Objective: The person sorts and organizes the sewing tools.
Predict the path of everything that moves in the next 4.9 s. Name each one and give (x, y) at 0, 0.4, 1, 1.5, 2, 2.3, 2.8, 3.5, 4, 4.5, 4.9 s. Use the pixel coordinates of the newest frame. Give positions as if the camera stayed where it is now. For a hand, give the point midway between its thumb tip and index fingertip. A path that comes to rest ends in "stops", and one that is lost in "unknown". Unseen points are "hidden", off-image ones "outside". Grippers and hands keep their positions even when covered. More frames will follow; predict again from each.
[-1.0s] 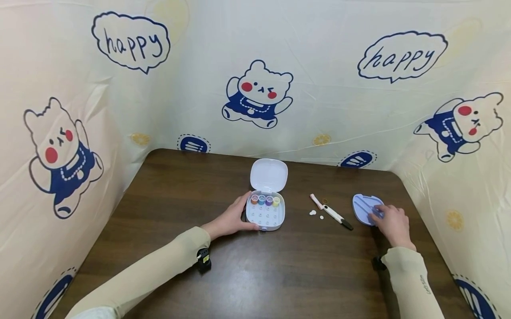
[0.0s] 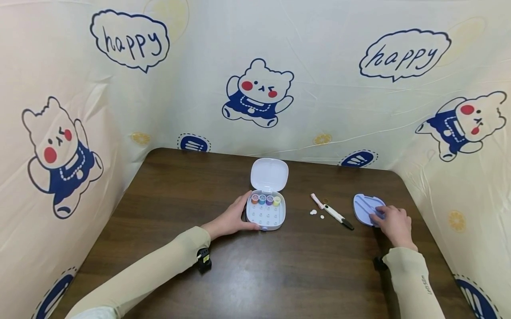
lavender plastic insert tray: (368, 209) (367, 208) (361, 204) (352, 203) (345, 203) (339, 203) (328, 205) (313, 205) (301, 207) (286, 207) (276, 207)
right hand: (367, 214) (366, 213) (359, 208) (352, 207) (343, 207) (337, 207) (327, 209) (311, 209) (298, 210) (284, 210) (275, 210)

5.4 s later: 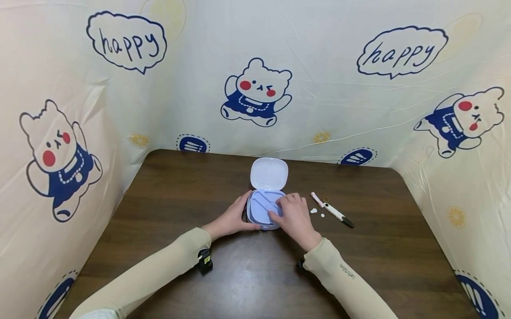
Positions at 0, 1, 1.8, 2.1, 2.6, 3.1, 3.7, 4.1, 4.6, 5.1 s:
right hand: (266, 209) (263, 209) (262, 210) (262, 210) (262, 211) (270, 206) (289, 202) (300, 202) (317, 197) (323, 198)

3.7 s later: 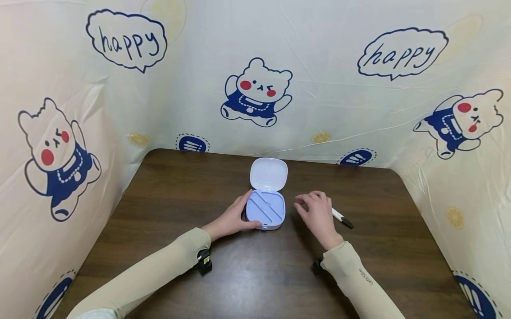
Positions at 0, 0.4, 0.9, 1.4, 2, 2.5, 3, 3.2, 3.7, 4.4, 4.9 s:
metal thimble ring: hidden hidden hidden hidden hidden hidden (324, 202) (322, 203) (313, 205) (294, 206) (279, 210)
right hand: (288, 203) (299, 202) (317, 198) (322, 198) (319, 200) (319, 200) (318, 202) (315, 203) (306, 205) (287, 208) (272, 210)

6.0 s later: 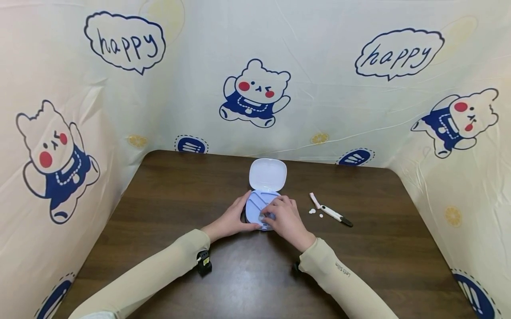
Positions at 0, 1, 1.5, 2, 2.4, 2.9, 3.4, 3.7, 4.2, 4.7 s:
right hand: (254, 218) (264, 213) (276, 210) (294, 205) (303, 204) (308, 203) stops

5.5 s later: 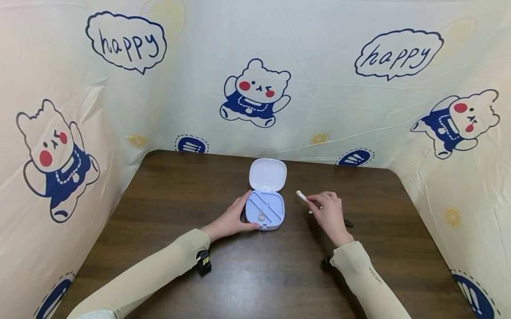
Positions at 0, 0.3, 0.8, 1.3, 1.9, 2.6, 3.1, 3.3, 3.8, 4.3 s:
pink and white tube-shaped tool: (303, 197) (295, 197) (286, 201) (273, 203) (262, 209) (259, 210) stops
right hand: (300, 202) (292, 203) (282, 206) (271, 208) (259, 215) (255, 217) (253, 216) (253, 216) (254, 217) (261, 214)

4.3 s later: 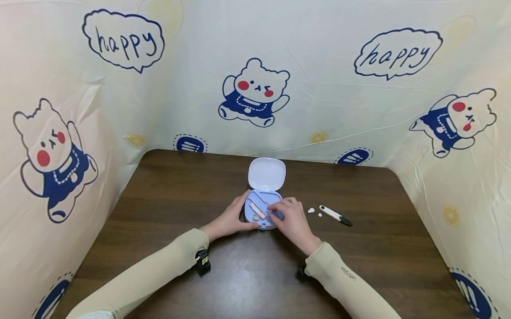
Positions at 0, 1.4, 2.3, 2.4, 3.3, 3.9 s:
right hand: (261, 214) (297, 208) (314, 207) (317, 208) (332, 218) (334, 219)

